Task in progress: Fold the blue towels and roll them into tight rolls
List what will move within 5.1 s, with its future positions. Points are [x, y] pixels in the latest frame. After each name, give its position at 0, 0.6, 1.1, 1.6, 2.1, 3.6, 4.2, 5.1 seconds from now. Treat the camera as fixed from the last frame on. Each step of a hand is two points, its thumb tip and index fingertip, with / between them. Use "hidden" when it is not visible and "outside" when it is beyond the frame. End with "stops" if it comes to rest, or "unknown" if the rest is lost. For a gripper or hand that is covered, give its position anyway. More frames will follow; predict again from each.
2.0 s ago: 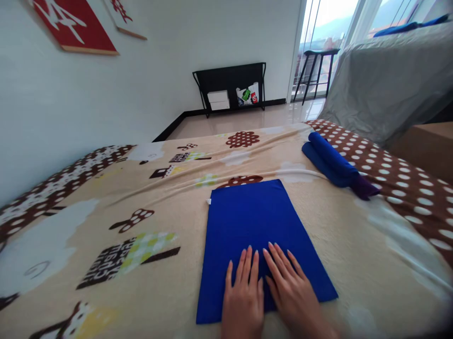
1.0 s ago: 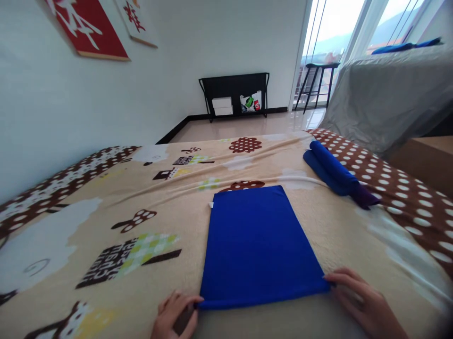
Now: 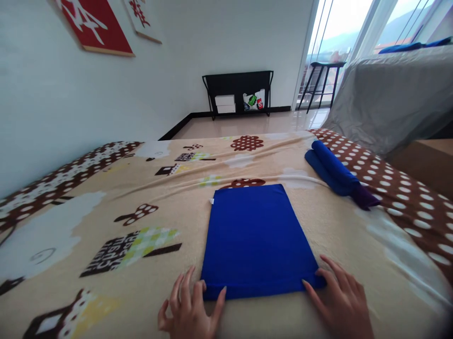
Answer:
left hand: [215, 287]/[205, 287] [261, 312]/[266, 288] [207, 308]/[220, 286] [196, 300]/[208, 289] [192, 309]/[200, 304] [249, 290]/[254, 267] unknown
right hand: [309, 283]/[317, 275] [286, 306]/[270, 287] [322, 305]/[307, 277] [324, 287]/[312, 274] [333, 298]/[324, 292] [267, 294]/[258, 270] [327, 300]/[311, 280] [281, 288]/[267, 272]

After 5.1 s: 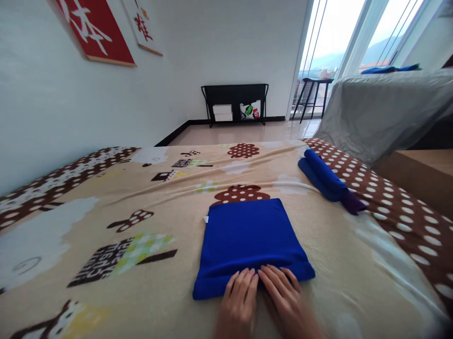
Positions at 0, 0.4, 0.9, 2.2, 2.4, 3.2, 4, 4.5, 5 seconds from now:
left hand: [247, 295]/[256, 279] [237, 297]/[249, 272] [239, 283]/[246, 259] [195, 292]/[209, 278] [234, 284]/[246, 269] [215, 280]/[219, 259] [236, 270]/[236, 248] [238, 267]/[241, 246] [239, 264]/[240, 243]
right hand: [276, 293]/[263, 277] [267, 285]/[257, 267] [265, 279]/[256, 259] [308, 276]/[297, 272] [280, 280]/[265, 267] [293, 269]/[291, 251] [261, 265]/[261, 243] stops

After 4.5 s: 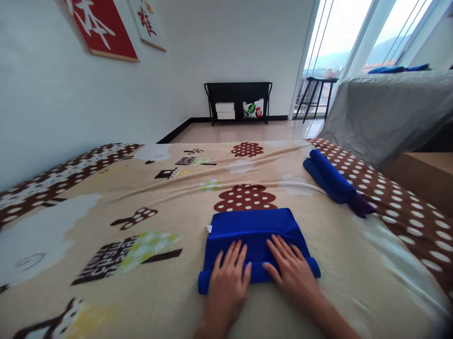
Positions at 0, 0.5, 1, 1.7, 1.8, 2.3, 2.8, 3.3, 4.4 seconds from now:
left hand: [245, 267]/[247, 246] [245, 264]/[247, 244] [216, 219]/[217, 214] [218, 209]/[220, 205] [228, 215]/[232, 204] [217, 216]/[224, 206] [209, 286]/[226, 268] [221, 288]/[236, 267] [239, 276]/[247, 261]
right hand: [266, 266]/[267, 242] [266, 264]/[266, 243] [287, 211]/[287, 209] [287, 202]/[285, 199] [278, 211]/[275, 199] [282, 213]/[276, 204] [311, 274]/[292, 261] [310, 281]/[289, 261] [284, 278]/[270, 260]

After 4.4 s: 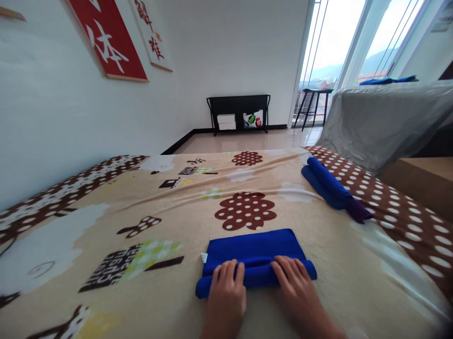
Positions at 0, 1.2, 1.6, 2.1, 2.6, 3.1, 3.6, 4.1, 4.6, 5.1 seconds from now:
blue towel with white tag: [255, 262] [253, 255] [253, 254] [253, 256] [253, 255] [251, 263] [251, 259] [250, 251] [252, 244] [281, 251]
left hand: [239, 282]/[247, 267] [234, 258]/[230, 242] [242, 268]/[245, 252] [236, 253]/[234, 237] [213, 285]/[225, 265] [213, 277]/[225, 264] [213, 283]/[223, 261] [242, 264]/[249, 240] [229, 256]/[226, 241] [263, 298]/[261, 274]
right hand: [283, 283]/[269, 266] [270, 252]/[272, 235] [261, 260]/[261, 242] [270, 246]/[270, 231] [302, 270]/[284, 255] [295, 268]/[279, 252] [301, 267]/[285, 250] [267, 259]/[256, 238] [279, 249]/[279, 239] [308, 240]/[285, 223]

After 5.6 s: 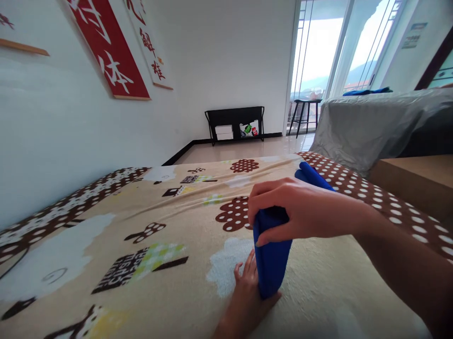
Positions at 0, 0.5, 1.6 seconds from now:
blue towel with white tag: [273, 250] [276, 256] [309, 166]
left hand: [279, 296]/[271, 271] [279, 298]/[275, 265] [265, 279]/[276, 268]
right hand: [256, 246]/[251, 229] [279, 258]/[255, 238] [308, 171]/[305, 169]

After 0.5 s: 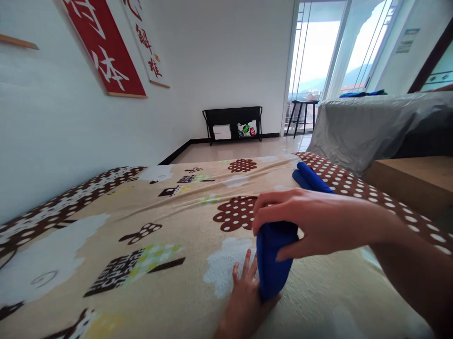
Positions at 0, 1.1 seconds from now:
blue towel with white tag: [275, 256] [308, 166]
left hand: [277, 298]/[273, 265] [263, 279]/[274, 268]
right hand: [280, 258]/[255, 238] [307, 171]/[304, 169]

